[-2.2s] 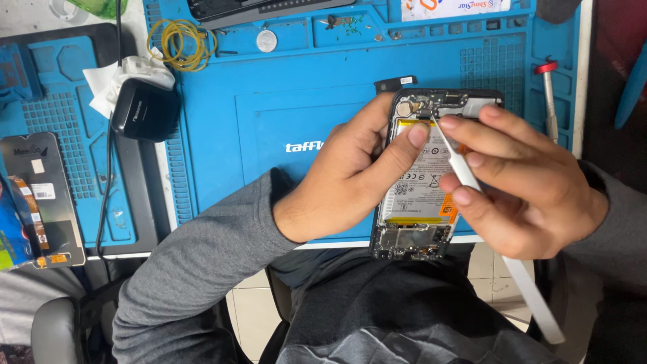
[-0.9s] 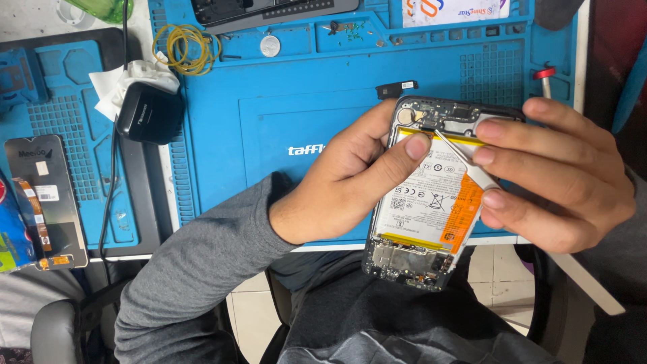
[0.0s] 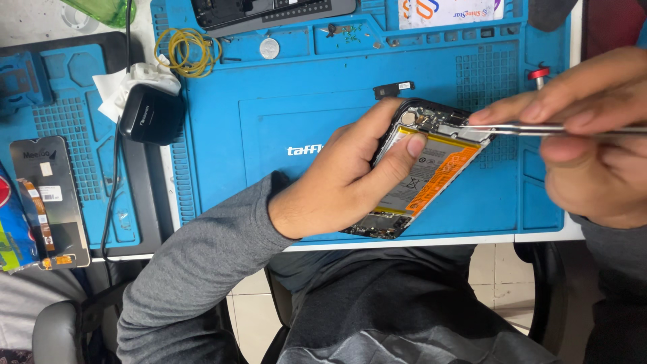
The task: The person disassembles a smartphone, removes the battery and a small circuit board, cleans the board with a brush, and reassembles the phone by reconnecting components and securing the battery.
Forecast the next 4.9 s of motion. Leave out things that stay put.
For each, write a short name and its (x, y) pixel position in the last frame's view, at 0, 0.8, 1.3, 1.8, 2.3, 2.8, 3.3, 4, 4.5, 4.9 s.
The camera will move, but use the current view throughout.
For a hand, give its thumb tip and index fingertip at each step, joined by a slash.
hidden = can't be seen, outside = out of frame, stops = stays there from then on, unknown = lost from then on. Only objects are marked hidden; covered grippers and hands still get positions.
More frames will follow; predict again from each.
opened smartphone with battery: (417, 170) (415, 167) (410, 165) (413, 166) (408, 167) (408, 165) (408, 167) (408, 167) (400, 174) (397, 192)
metal tweezers: (571, 129) (562, 135) (559, 143) (589, 138) (567, 180) (552, 229) (582, 150) (593, 126) (587, 158) (581, 161)
small circuit board: (441, 119) (441, 122) (435, 115) (437, 118) (433, 119) (434, 117) (433, 121) (435, 118) (425, 109) (427, 115)
left hand: (419, 149)/(426, 131) (421, 153)/(426, 124) (418, 144)/(421, 112) (416, 146)/(422, 118) (414, 146)/(421, 113) (416, 143)/(419, 115) (412, 147)/(421, 114) (412, 144)/(420, 117) (401, 130)/(417, 119) (401, 130)/(426, 119)
right hand: (558, 152)/(554, 113) (517, 147)/(532, 117) (537, 146)/(545, 119) (546, 147)/(569, 111) (508, 180)/(524, 160) (488, 179)/(485, 145) (523, 160)/(533, 129) (560, 146)/(568, 109) (517, 149)/(539, 121) (536, 166)/(557, 132)

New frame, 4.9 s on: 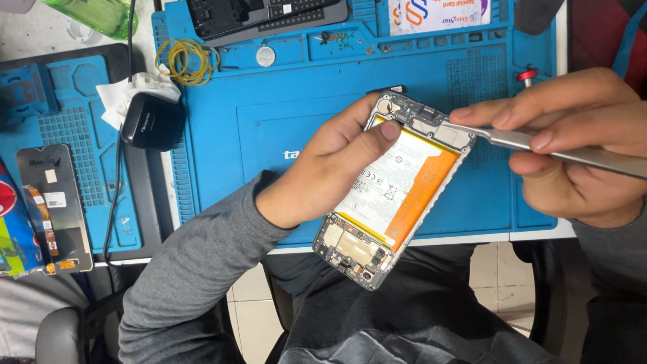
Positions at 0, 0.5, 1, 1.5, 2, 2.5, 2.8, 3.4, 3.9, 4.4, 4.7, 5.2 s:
opened smartphone with battery: (391, 189) (388, 194) (384, 194) (384, 173) (383, 171) (337, 155) (323, 145) (324, 152) stops
metal tweezers: (558, 151) (553, 160) (544, 176) (555, 123) (483, 166) (511, 69) (517, 73) (504, 81) (559, 102) (558, 109) (552, 110) (549, 109)
small circuit board: (417, 114) (417, 111) (415, 122) (409, 102) (416, 118) (431, 96) (431, 103) (419, 121) (416, 130) stops
left hand: (392, 129)/(416, 119) (392, 126)/(420, 116) (392, 133)/(419, 114) (386, 116)/(406, 108) (398, 128)/(414, 103) (385, 130)/(396, 96) (372, 135)/(376, 105) (411, 151)/(409, 106) (402, 147)/(397, 115) (405, 147)/(395, 118) (406, 151)/(396, 119) (406, 146)/(396, 120)
right hand: (517, 157)/(535, 125) (491, 153)/(512, 131) (515, 164)/(489, 151) (514, 134)/(522, 102) (434, 134)/(440, 114) (461, 96)/(457, 97) (460, 105)/(458, 99) (447, 124)/(445, 114) (625, 91)/(557, 79) (554, 112)/(533, 91) (539, 116)/(523, 93) (527, 120)/(520, 91)

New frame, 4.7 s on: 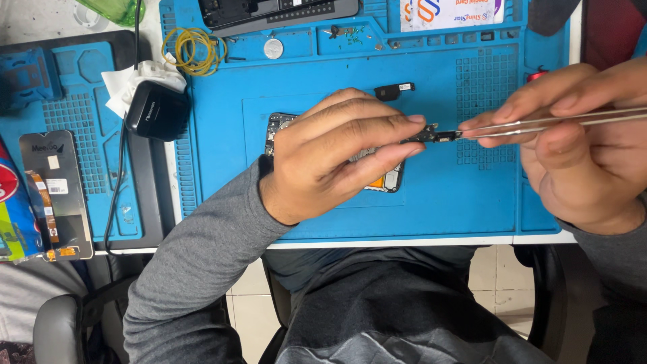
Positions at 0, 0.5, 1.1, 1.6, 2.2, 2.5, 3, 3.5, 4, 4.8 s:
metal tweezers: (571, 120) (570, 119) (564, 124) (562, 115) (553, 147) (556, 151) (559, 151) (558, 149) (557, 151) (619, 155)
left hand: (420, 156)/(413, 123) (420, 150)/(413, 123) (419, 152)/(411, 125) (418, 150)/(408, 124) (414, 146)/(402, 116) (416, 153)/(407, 123) (418, 152)/(408, 121) (421, 152)/(411, 121) (420, 154)/(409, 124) (423, 156)/(415, 125)
right hand: (557, 126)/(542, 102) (547, 129)/(540, 100) (541, 134)/(542, 98) (535, 121)/(541, 95) (526, 153)/(514, 136) (531, 159)/(519, 138) (538, 158)/(516, 136) (540, 157)/(530, 129) (542, 158)/(530, 130) (564, 148)/(552, 140)

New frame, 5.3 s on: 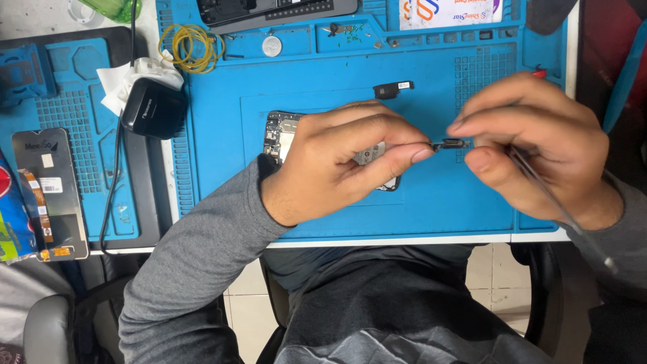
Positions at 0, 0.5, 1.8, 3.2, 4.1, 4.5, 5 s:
metal tweezers: (551, 197) (590, 152) (545, 178) (597, 132) (587, 132) (543, 138) (546, 141)
small circuit board: (445, 145) (417, 131) (419, 138) (430, 129) (424, 127) (412, 121) (418, 126)
left hand: (422, 159)/(419, 148) (408, 142)/(392, 146) (399, 134)/(389, 144) (411, 143)/(403, 143) (411, 138)/(414, 123) (398, 133)/(396, 120) (400, 141)/(397, 130)
right hand: (467, 158)/(464, 127) (503, 144)/(482, 131) (503, 173)/(519, 178) (535, 131)/(518, 127) (522, 151)/(511, 122) (511, 149)/(539, 122) (517, 152)/(533, 133)

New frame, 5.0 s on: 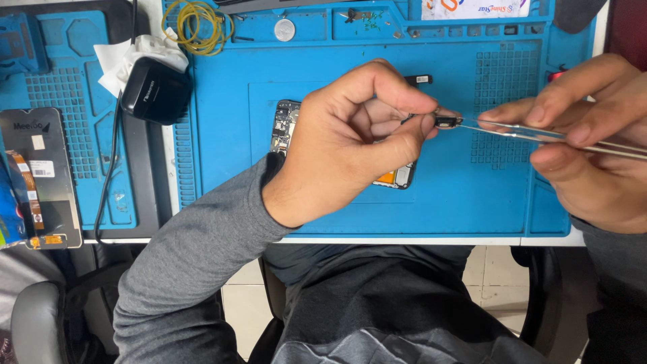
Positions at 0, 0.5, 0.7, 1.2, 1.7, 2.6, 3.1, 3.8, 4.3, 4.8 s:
metal tweezers: (571, 142) (570, 148) (560, 154) (551, 156) (555, 157) outside (606, 137) (639, 93) (637, 139) (634, 194)
small circuit board: (439, 119) (442, 119) (444, 120) (444, 120) (444, 123) (437, 119) (452, 132) (453, 126) (451, 108) (437, 118)
left hand: (418, 134)/(417, 122) (421, 133)/(419, 121) (422, 134)/(417, 122) (427, 135)/(422, 123) (426, 134)/(423, 122) (416, 134)/(419, 117) (435, 148)/(444, 130) (438, 145)/(443, 115) (424, 135)/(423, 107) (415, 142)/(414, 111)
right hand: (538, 151)/(558, 132) (523, 153)/(551, 133) (521, 160)/(552, 143) (528, 169)/(535, 161) (532, 168)/(541, 163) (569, 133)/(567, 112) (452, 143)/(461, 134) (481, 130)/(480, 135) (511, 83)/(516, 70) (628, 58)/outside

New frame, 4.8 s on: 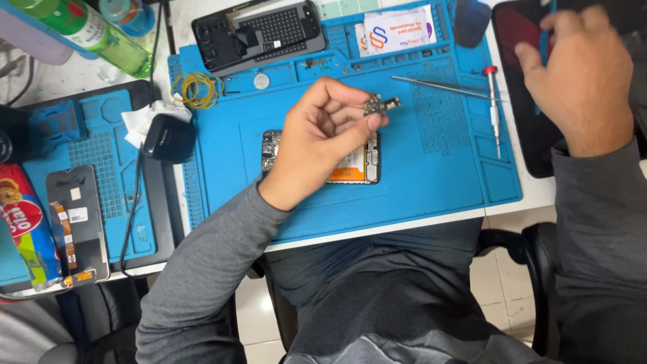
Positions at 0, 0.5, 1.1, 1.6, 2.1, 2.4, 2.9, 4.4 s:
small circuit board: (380, 105) (382, 112) (370, 100) (378, 89) (376, 89) (384, 103) stops
blue toothbrush: (547, 40) outside (392, 44) (409, 38) (452, 11) (450, 51) (440, 49) (415, 65)
left hand: (369, 125)/(363, 104) (368, 128)/(369, 103) (360, 108)/(359, 82) (381, 124)/(365, 71) (379, 126)/(365, 77) (384, 135)/(371, 93) (386, 127)/(371, 98) (382, 130)/(373, 84)
right hand: (527, 51)/(554, 31) (563, 21)/(567, 10) (385, 103)/(374, 86) (396, 104)/(395, 91) (460, 53)/(439, 37) (493, 31)/(458, 36) (463, 58)/(440, 60) (466, 47)/(447, 61)

